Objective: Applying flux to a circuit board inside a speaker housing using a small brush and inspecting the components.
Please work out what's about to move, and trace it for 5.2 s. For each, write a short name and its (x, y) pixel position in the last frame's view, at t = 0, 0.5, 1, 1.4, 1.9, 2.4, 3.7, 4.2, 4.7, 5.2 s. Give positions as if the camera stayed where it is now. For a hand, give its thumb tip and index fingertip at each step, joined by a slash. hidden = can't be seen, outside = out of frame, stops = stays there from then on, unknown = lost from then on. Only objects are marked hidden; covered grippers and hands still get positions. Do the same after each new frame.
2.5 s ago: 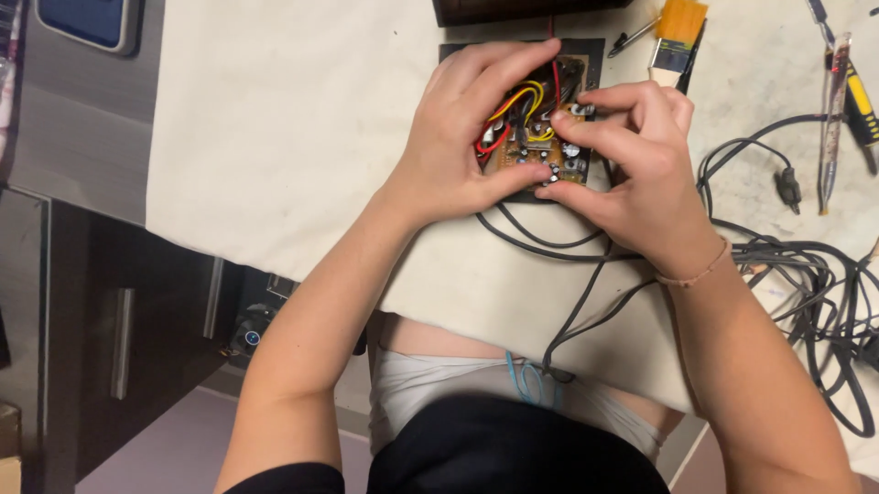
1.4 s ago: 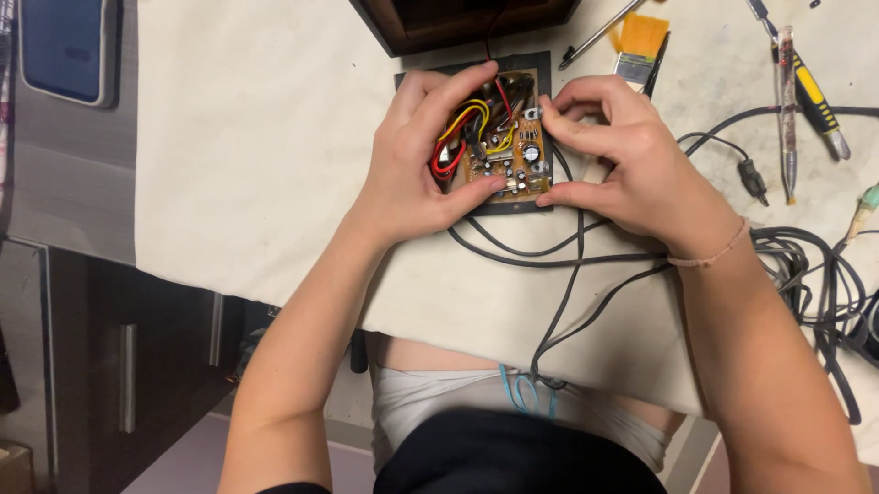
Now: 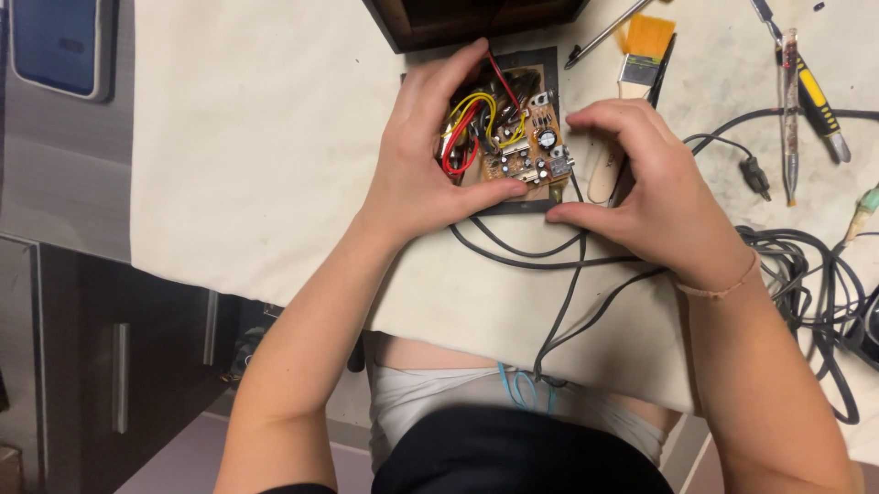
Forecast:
brown circuit board with wires: (526, 148) (526, 152) (525, 150) (521, 149) (525, 152) (523, 151) (520, 178) (517, 196) (514, 170) (498, 171)
left hand: (529, 187)/(480, 48) (531, 184)/(482, 53) (530, 187)/(483, 55) (530, 195)/(486, 47) (526, 189)/(484, 51) (481, 137)/(476, 48) (461, 112)/(479, 77) (472, 119)/(473, 74) (469, 131)/(469, 73) (463, 137)/(476, 71)
right hand: (549, 216)/(572, 120) (577, 177)/(580, 149) (566, 205)/(573, 189) (574, 198)/(582, 192) outside (537, 175)/(550, 123) (549, 152)/(528, 145) (541, 239)/(550, 195) (483, 210)/(560, 171) (463, 218)/(529, 127)

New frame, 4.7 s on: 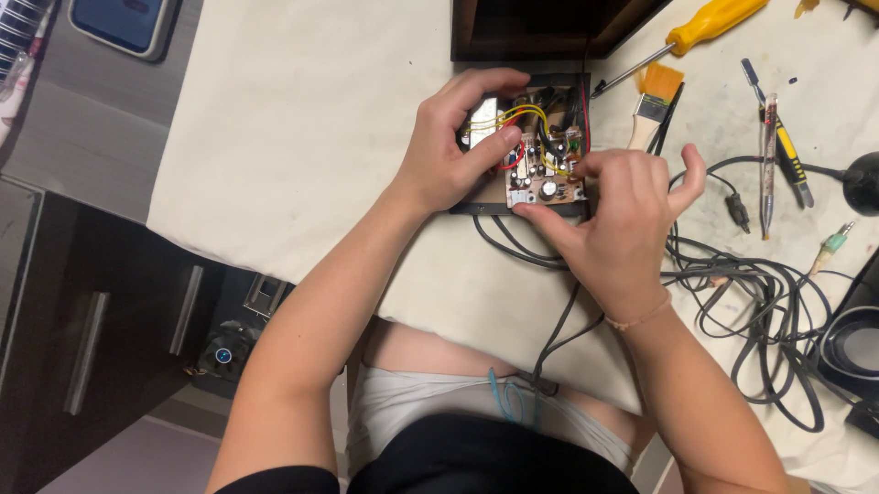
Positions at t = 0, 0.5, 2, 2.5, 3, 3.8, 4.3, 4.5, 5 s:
left hand: (518, 130)/(523, 81) (513, 134)/(530, 80) (549, 183)/(546, 94) (532, 206)/(539, 86) (528, 208)/(539, 100) (516, 184)/(544, 101) (524, 201)/(544, 103) (526, 206)/(542, 105) (520, 200)/(540, 102)
right hand: (515, 205)/(586, 179) (497, 210)/(561, 139) (532, 213)/(564, 127) (547, 198)/(576, 131) (568, 212)/(574, 128) (557, 207)/(576, 130) (561, 204)/(572, 130) (561, 206)/(573, 131) (552, 222)/(575, 177)

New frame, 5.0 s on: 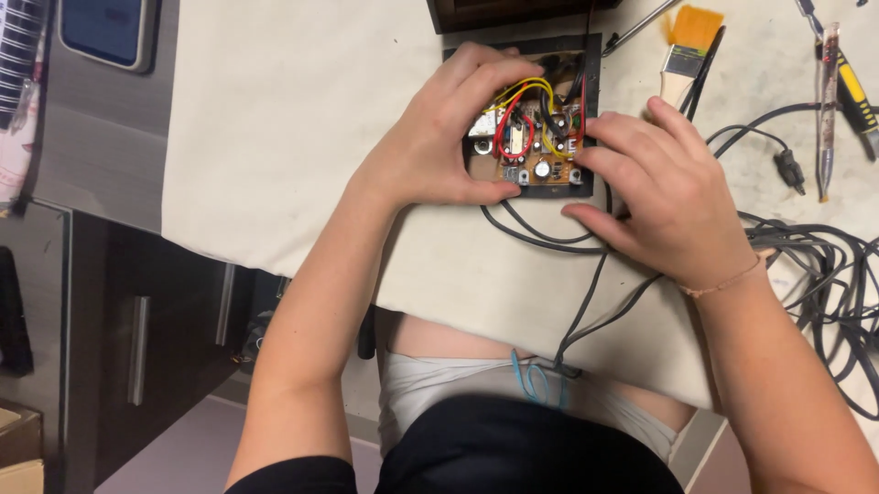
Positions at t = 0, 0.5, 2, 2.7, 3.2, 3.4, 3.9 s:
brown circuit board with wires: (543, 148) (540, 116) hidden hidden (542, 202) (535, 196) (541, 192)
black speaker back panel: (526, 118) (515, 132) (534, 112) (532, 103) (525, 178) (518, 166) (523, 160)
left hand: (523, 184)/(535, 72) (528, 145)/(547, 53) (563, 40)/(545, 93) (570, 22)/(520, 79) (512, 240)/(533, 122) (511, 233)/(529, 124) (528, 222)/(529, 126)
right hand: (560, 204)/(583, 153) (619, 139)/(592, 129) (630, 64)/(605, 63) (624, 35)/(598, 32) (602, 266)/(578, 237) (580, 252)/(562, 235) (587, 228)/(583, 221)

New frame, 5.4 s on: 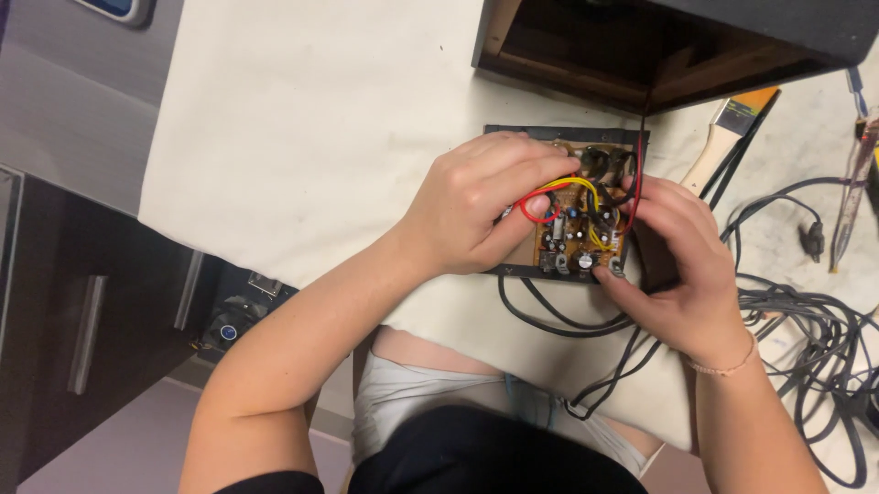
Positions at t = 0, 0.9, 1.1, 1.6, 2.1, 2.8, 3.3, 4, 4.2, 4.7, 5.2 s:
brown circuit board with wires: (581, 236) (576, 236) (575, 236) (576, 237) (573, 237) (574, 237) (575, 236) (612, 228) (596, 228) (597, 244) (595, 240)
black speaker back panel: (560, 203) (571, 217) (575, 218) (580, 216) (571, 213) stops
left hand: (544, 199)/(575, 167) (541, 191)/(578, 166) (558, 188)/(579, 168) (563, 196)/(580, 171) (552, 188)/(579, 170) (545, 188)/(577, 168) (544, 189)/(577, 166) (538, 189)/(574, 164) (537, 187)/(574, 166) (553, 185)/(576, 169) (555, 184)/(575, 170)
right hand: (600, 264)/(633, 205) (590, 292)/(626, 185) (590, 287)/(624, 198) (596, 275)/(627, 198) (589, 273)/(627, 199) (584, 304)/(632, 190) (587, 300)/(633, 190) (591, 270)/(681, 211) (562, 295)/(665, 236) (587, 295)/(653, 265) (584, 274)/(640, 230)

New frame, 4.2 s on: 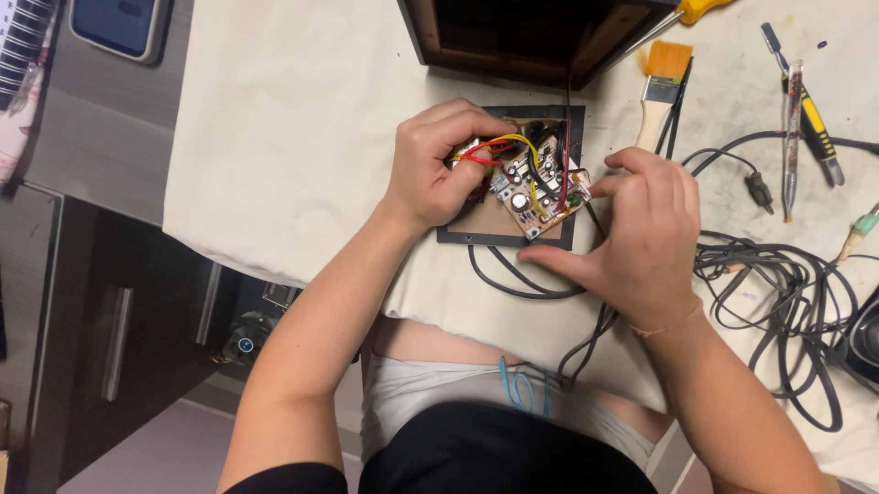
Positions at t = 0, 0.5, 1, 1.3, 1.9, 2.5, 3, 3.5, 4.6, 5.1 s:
brown circuit board with wires: (541, 189) (541, 202) (541, 199) (561, 194) (545, 199) (534, 195) (530, 197) (524, 195) (534, 196) (545, 193)
left hand: (480, 155)/(511, 134) (489, 149)/(512, 136) (488, 146)/(511, 136) (486, 145)/(511, 136) (485, 141)/(512, 135) (487, 144)/(510, 134) (486, 154)/(523, 125) (495, 145)/(525, 128) (485, 150)/(523, 125) (476, 152)/(519, 128)
right hand: (519, 254)/(603, 190) (538, 249)/(591, 214) (536, 233)/(577, 185) (560, 227)/(610, 174) (543, 236)/(597, 187) (540, 228)/(562, 161) (521, 237)/(568, 176) (518, 235)/(567, 184) (514, 231)/(565, 176) (531, 231)/(573, 167)

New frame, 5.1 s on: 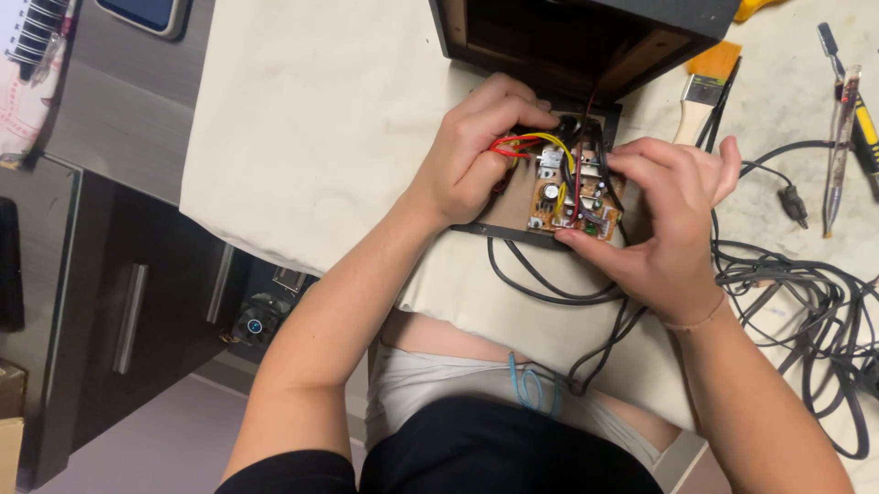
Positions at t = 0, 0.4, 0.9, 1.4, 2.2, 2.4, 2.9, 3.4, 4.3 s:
brown circuit board with wires: (574, 195) (561, 189) (559, 189) (560, 190) (556, 194) (556, 196) (557, 197) stops
left hand: (506, 148)/(553, 125) (522, 145)/(555, 121) (524, 142)/(556, 119) (531, 161)/(557, 124) (508, 155)/(550, 127) (499, 151)/(551, 130) (508, 158)/(554, 124) (488, 170)/(502, 108) (514, 214)/(486, 118)
right hand: (556, 234)/(606, 169) (537, 226)/(587, 163) (538, 229)/(582, 159) (532, 229)/(579, 157) (542, 236)/(579, 166) (537, 236)/(581, 166) (534, 242)/(578, 162) (574, 264)/(617, 179) (504, 239)/(594, 210)

